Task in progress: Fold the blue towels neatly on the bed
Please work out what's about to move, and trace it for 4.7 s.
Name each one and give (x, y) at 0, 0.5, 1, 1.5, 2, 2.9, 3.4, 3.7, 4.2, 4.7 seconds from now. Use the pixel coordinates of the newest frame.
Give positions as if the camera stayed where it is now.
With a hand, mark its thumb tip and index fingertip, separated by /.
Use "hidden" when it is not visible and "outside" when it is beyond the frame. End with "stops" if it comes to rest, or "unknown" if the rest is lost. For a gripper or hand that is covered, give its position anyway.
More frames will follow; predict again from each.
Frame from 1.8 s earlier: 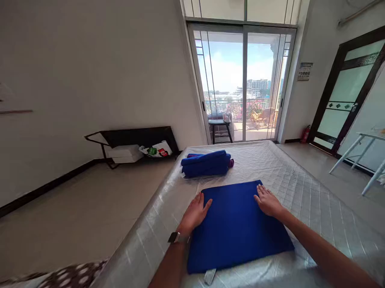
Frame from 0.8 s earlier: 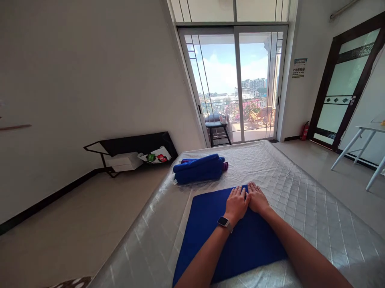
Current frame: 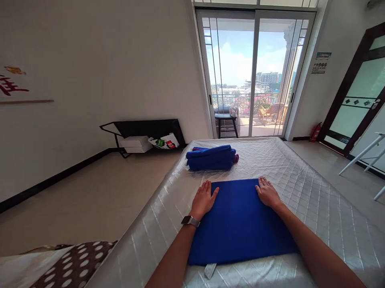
left hand: (217, 188)/(210, 181) (218, 188)/(210, 181) (223, 186)/(220, 179) (250, 193)/(245, 184) (216, 192)/(207, 185) (234, 195)/(227, 183) (242, 205)/(236, 193) (214, 213)/(207, 200) (216, 213)/(209, 200) (244, 213)/(236, 198)
right hand: (256, 185)/(258, 177) (257, 187)/(259, 179) (257, 190)/(259, 181) (257, 190)/(259, 181) (257, 189)/(259, 181) (261, 202)/(263, 191) (261, 202)/(263, 191) (261, 202)/(263, 190) (266, 221)/(269, 205) (266, 222)/(268, 205)

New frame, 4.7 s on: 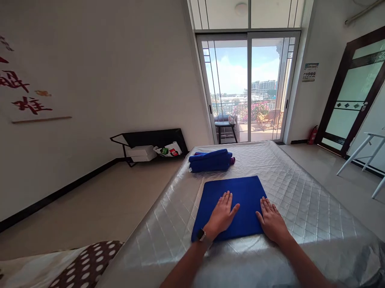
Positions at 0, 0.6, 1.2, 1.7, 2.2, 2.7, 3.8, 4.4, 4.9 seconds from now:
left hand: (237, 205)/(231, 194) (223, 221)/(219, 206) (216, 225)/(209, 210) (214, 224)/(209, 210) (246, 199)/(242, 190) (222, 186)/(217, 180) (211, 186)/(205, 181) (244, 190)/(243, 184) (216, 186)/(210, 181)
right hand: (256, 211)/(259, 199) (255, 211)/(258, 199) (257, 211)/(260, 199) (250, 188)/(253, 181) (250, 189)/(253, 182) (250, 189)/(253, 182) (249, 182)/(251, 176) stops

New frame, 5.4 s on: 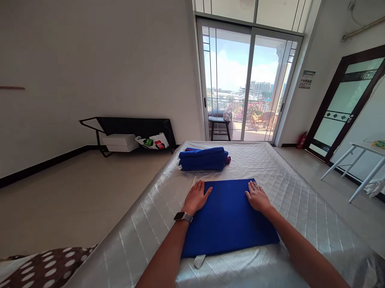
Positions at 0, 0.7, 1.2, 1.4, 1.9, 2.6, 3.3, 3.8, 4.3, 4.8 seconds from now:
left hand: (211, 188)/(203, 181) (211, 188)/(203, 181) (211, 188)/(203, 181) (211, 188)/(204, 181) (210, 189)/(203, 181) (255, 191)/(253, 180) (209, 188)/(201, 182) (211, 187)/(203, 181) (209, 187)/(201, 179) (249, 194)/(244, 187)

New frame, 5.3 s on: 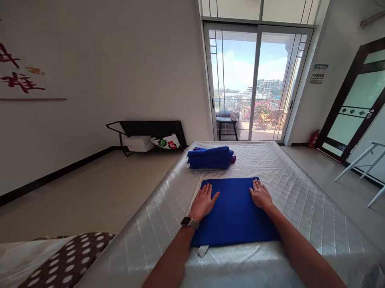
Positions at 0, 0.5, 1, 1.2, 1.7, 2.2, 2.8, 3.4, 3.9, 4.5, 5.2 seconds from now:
left hand: (217, 193)/(209, 185) (219, 192)/(211, 184) (218, 192)/(210, 184) (219, 189)/(211, 183) (241, 204)/(237, 193) (208, 208)/(204, 197) (214, 208)/(208, 196) (241, 222)/(240, 206) (189, 237)/(193, 235) (192, 243)/(195, 243) (188, 245)/(195, 240)
right hand: (250, 187)/(253, 180) (251, 197)/(254, 187) (251, 198)/(255, 189) (251, 198)/(255, 189) (252, 198)/(255, 189) (252, 199)/(255, 189) (254, 213)/(257, 201) (254, 215)/(256, 201) (260, 222)/(254, 212) (276, 238)/(269, 243) (292, 219)/(283, 220)

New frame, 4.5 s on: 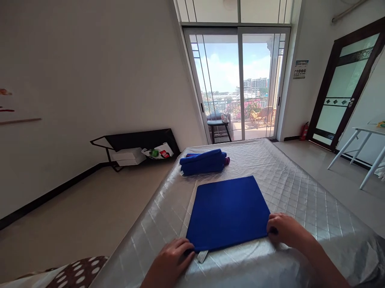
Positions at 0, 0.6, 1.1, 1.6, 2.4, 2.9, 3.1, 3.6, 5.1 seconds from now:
blue towel: (227, 211) (234, 210) (243, 206) (253, 203) (252, 155) stops
blue towel: (201, 158) (201, 158) (201, 158) (201, 158) (201, 158) (201, 158) (201, 158) (198, 157) (248, 218)
right hand: (274, 232)/(268, 238) (285, 211)/(277, 213) unknown

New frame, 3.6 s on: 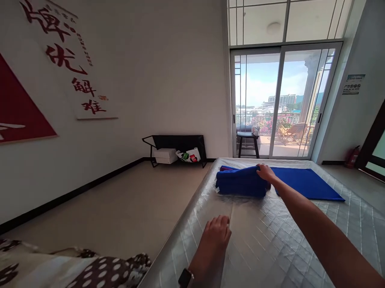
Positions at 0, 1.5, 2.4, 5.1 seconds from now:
blue towel: (239, 174) outside outside (294, 206)
left hand: (223, 227)/(230, 225) outside outside unknown
right hand: (257, 169)/(254, 164) outside outside outside

